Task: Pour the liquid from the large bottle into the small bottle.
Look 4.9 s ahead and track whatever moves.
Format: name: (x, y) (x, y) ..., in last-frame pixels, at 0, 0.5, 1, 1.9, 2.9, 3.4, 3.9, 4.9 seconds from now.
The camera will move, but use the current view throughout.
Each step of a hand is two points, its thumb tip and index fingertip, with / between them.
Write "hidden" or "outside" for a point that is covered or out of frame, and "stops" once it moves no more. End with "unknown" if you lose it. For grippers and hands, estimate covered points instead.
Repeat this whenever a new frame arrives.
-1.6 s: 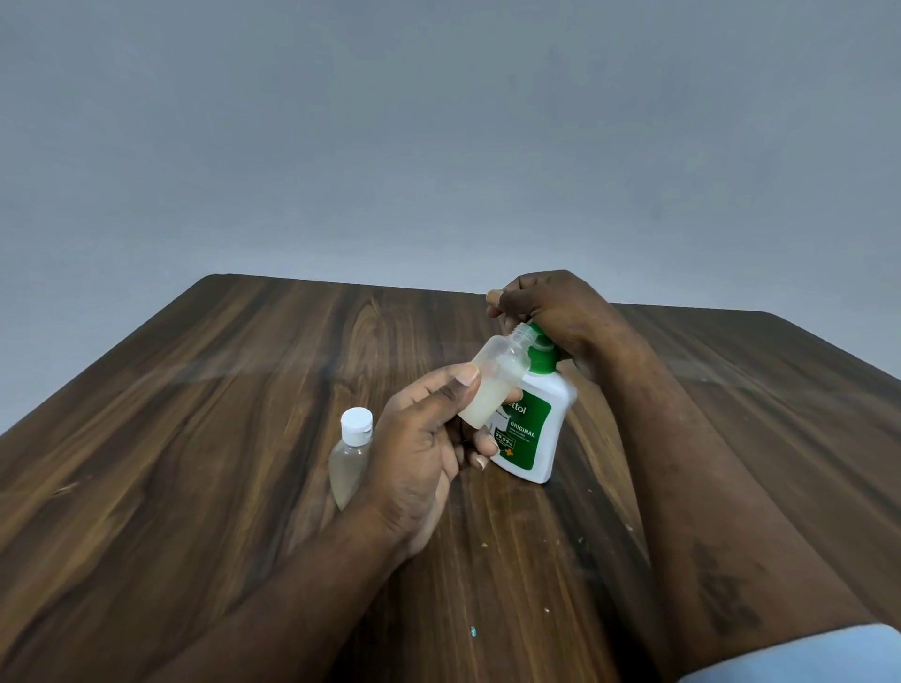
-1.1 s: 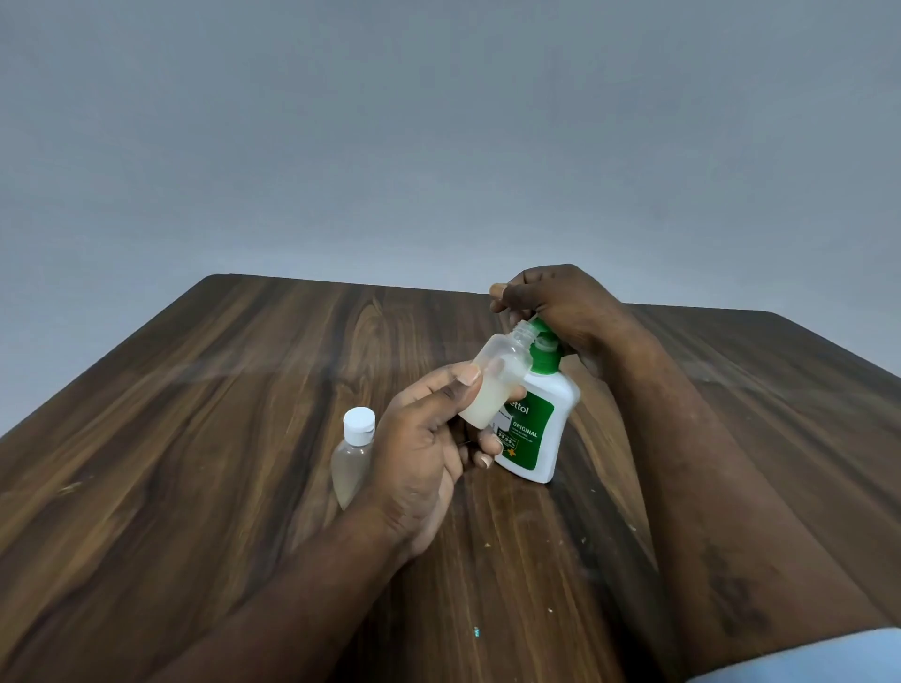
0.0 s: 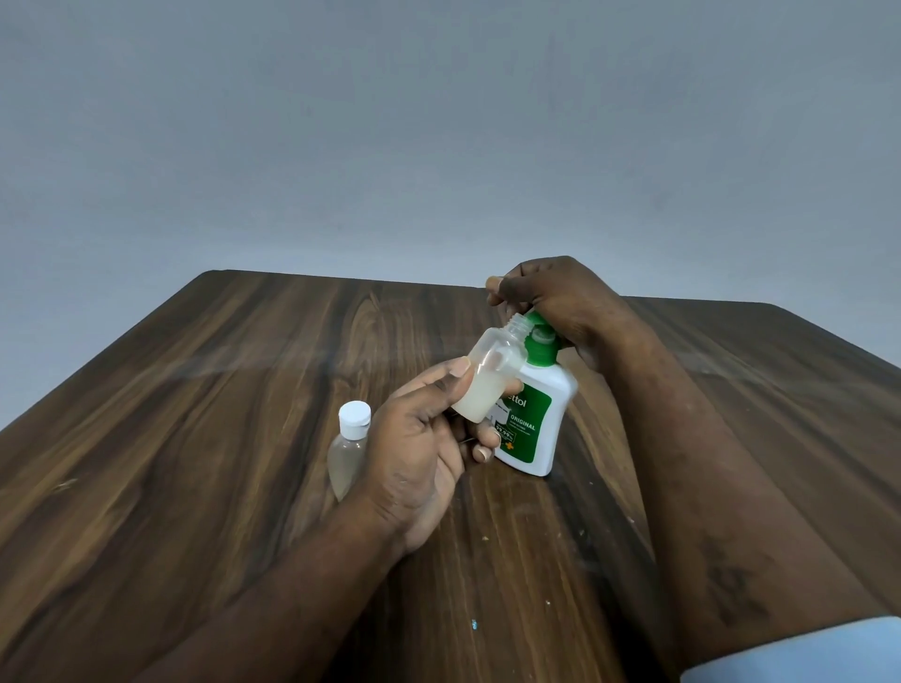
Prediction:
left hand: (462, 370)/(489, 366) (462, 370)/(492, 367) (462, 370)/(492, 367) (461, 368)/(492, 364) (460, 367)/(491, 366) (453, 359)/(500, 367) stops

